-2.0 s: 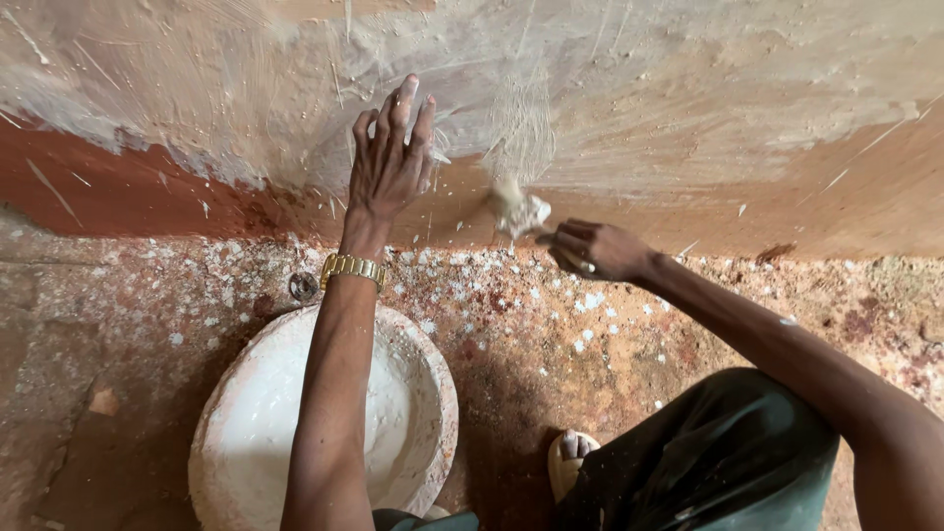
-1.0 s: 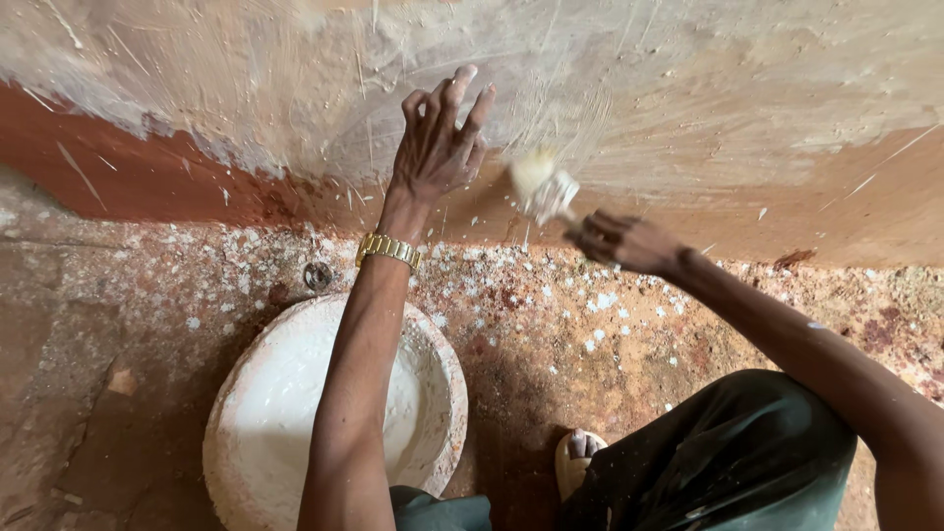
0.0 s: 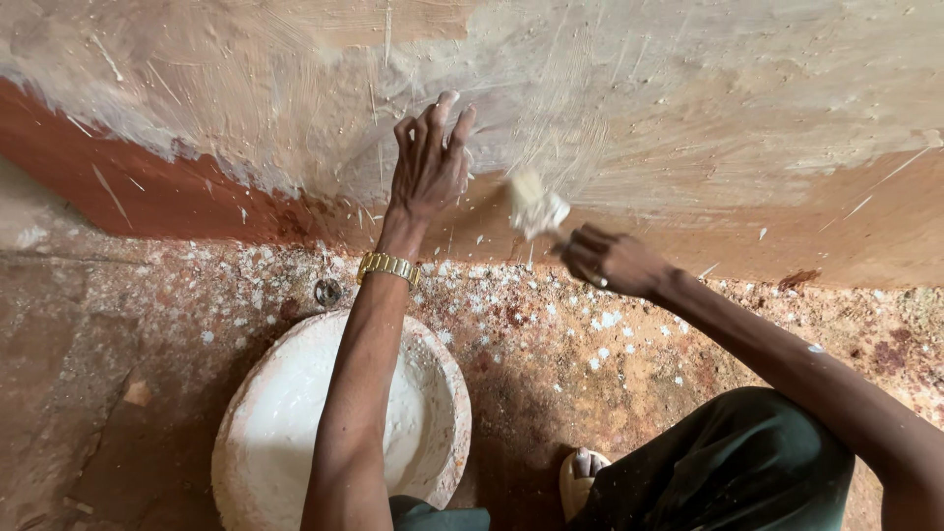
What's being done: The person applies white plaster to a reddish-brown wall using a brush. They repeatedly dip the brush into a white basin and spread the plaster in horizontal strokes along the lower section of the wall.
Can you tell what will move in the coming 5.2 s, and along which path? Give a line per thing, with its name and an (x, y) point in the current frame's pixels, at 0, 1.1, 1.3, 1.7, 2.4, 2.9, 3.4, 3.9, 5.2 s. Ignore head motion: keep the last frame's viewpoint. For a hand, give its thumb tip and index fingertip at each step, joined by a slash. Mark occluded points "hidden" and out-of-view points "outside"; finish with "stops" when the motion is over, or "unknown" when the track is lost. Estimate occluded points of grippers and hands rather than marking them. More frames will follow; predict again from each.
plaster-coated paintbrush: (546, 220) (602, 252) (677, 170) (589, 195) (424, 334) (382, 408) (412, 358) (873, 166) (923, 103)
left hand: (458, 140)/(469, 103) (527, 126)/(550, 90) (535, 130)/(556, 98) (468, 117)/(462, 74) (341, 209)/(332, 173) (284, 332)/(234, 289) (376, 288)/(387, 244) (568, 288)/(579, 289) outside
right hand: (573, 261)/(560, 249) (613, 280)/(605, 270) (692, 213)/(684, 205) (628, 233)/(616, 225) (443, 343)/(442, 344) (406, 416)/(399, 414) (439, 374)/(430, 362) (857, 233)/(850, 204) outside/(933, 151)

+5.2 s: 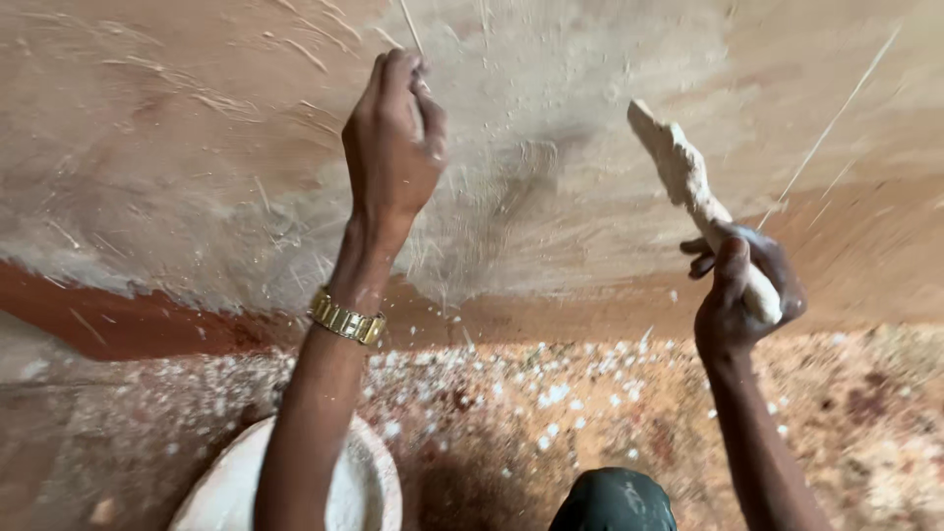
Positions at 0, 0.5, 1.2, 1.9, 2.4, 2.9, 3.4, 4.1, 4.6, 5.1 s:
plaster-coated paintbrush: (693, 192) (775, 166) (531, 268) (694, 209) (568, 244) (574, 202) (643, 172) (497, 235) (740, 153) (549, 228)
left hand: (415, 94)/(422, 61) (493, 133)/(479, 105) (494, 161)/(480, 134) (525, 172)/(517, 143) (515, 186)/(500, 156) (447, 164)/(450, 141) (440, 165)/(446, 147) (434, 171)/(441, 155) (445, 165)/(448, 141) (457, 173)/(444, 120)
right hand: (738, 234)/(719, 228) (782, 248)/(781, 226) (540, 321)/(533, 309) (685, 276)/(682, 270) (573, 298)/(570, 284) (574, 265)/(574, 252) (646, 231)/(637, 227) (521, 291)/(512, 276) (693, 229)/(697, 209) (573, 282)/(564, 280)

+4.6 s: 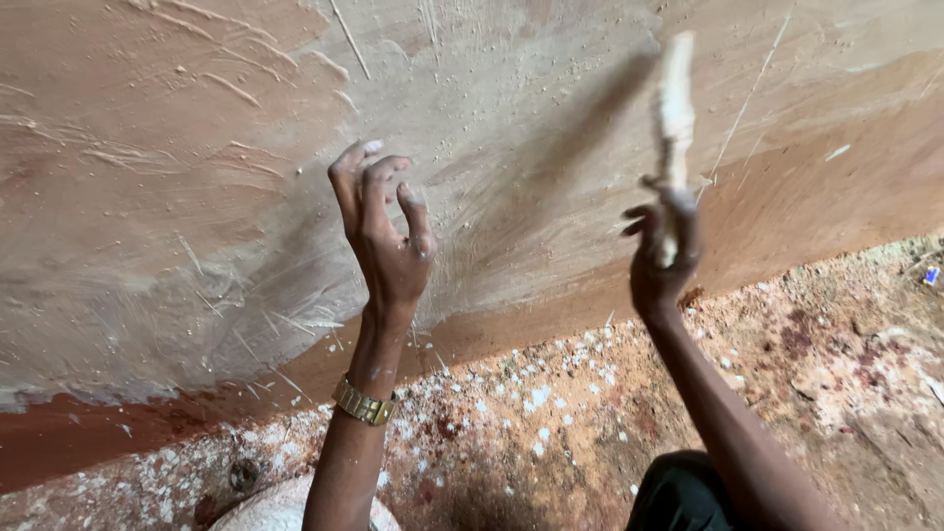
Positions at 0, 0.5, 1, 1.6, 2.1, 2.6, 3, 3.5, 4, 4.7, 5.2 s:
plaster-coated paintbrush: (674, 136) (507, 233) (585, 216) (615, 196) (498, 268) (664, 170) (501, 265) (633, 191) (661, 175) (477, 269) (700, 111)
left hand: (403, 186)/(402, 162) (416, 194)/(395, 140) (424, 189)/(411, 142) (425, 188)/(417, 140) (421, 190)/(413, 144) (428, 194)/(437, 154) (429, 189)/(437, 156) (449, 194)/(458, 175) (395, 177)/(407, 160) (389, 181)/(402, 159) (401, 186)/(410, 166)
right hand: (644, 212)/(646, 193) (540, 283)/(531, 282) (597, 272)/(594, 264) (652, 242)/(636, 243) (539, 302)/(530, 295) (666, 231)/(659, 225) (535, 309)/(526, 302) (640, 249)/(636, 241) (673, 235)/(666, 227) (519, 308)/(513, 299) (687, 179)/(678, 164)

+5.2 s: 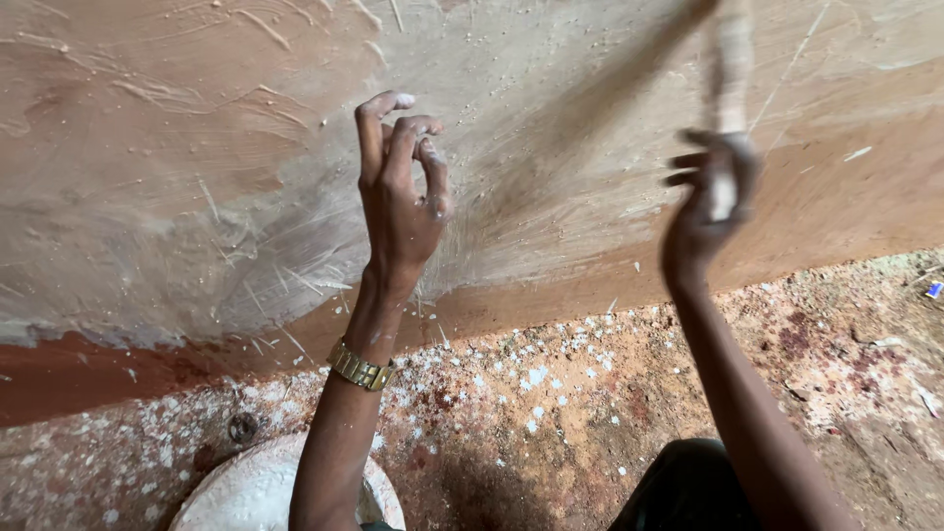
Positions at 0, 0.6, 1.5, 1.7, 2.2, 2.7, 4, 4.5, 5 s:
plaster-coated paintbrush: (727, 96) (645, 169) (755, 143) (714, 146) (624, 155) (511, 213) (755, 158) (539, 248) (674, 173)
left hand: (422, 148)/(433, 128) (425, 147)/(437, 129) (396, 139)/(407, 119) (404, 140)/(418, 120) (421, 144)/(432, 124) (420, 144)/(431, 123) (443, 146)/(453, 128) (454, 148)/(464, 129) (461, 147)/(470, 129)
right hand: (706, 165)/(699, 148) (659, 213)/(652, 209) (750, 195)/(743, 183) (707, 202)/(701, 191) (631, 205)/(625, 198) (549, 260)/(545, 254) (749, 204)/(744, 192) (571, 289)/(563, 283) (667, 222)/(661, 215)

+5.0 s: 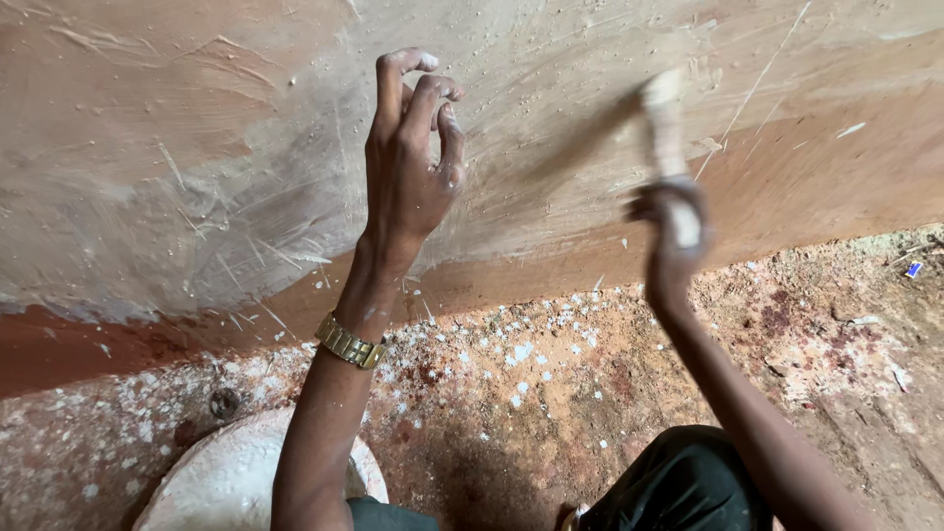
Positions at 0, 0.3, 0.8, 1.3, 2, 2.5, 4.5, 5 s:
plaster-coated paintbrush: (667, 145) (517, 216) (696, 135) (620, 161) (522, 197) (698, 129) hidden (580, 300)
left hand: (444, 111)/(454, 91) (443, 110)/(452, 90) (432, 113)/(441, 93) (434, 119)/(441, 100) (432, 112)/(439, 104) (438, 121)/(447, 100) unknown
right hand: (657, 196)/(652, 189) (549, 262)/(538, 262) (696, 193)/(690, 181) (637, 213)/(625, 209) (562, 241)/(554, 239) (690, 187)/(682, 176) (685, 252)/(672, 239) (590, 302)/(575, 290)

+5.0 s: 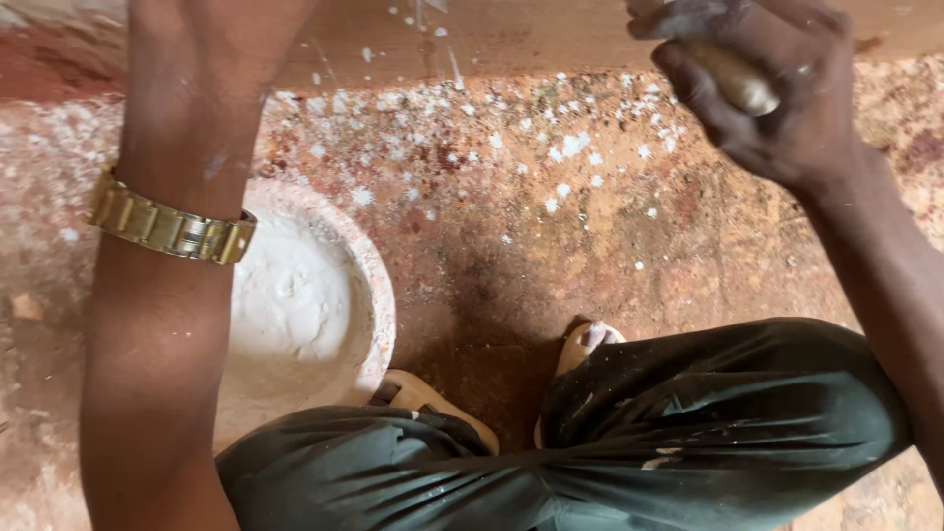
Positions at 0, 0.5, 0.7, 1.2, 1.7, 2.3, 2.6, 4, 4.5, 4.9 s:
plaster-coated paintbrush: (723, 74) (515, 126) (468, 138) (306, 268) (332, 196) outside outside outside (569, 33) outside
right hand: (740, 79)/(722, 51) (723, 94)/(711, 79) (546, 168)/(526, 166) (340, 263)/(319, 260) (340, 176)/(344, 181) outside outside outside (597, 97)/(581, 60) outside

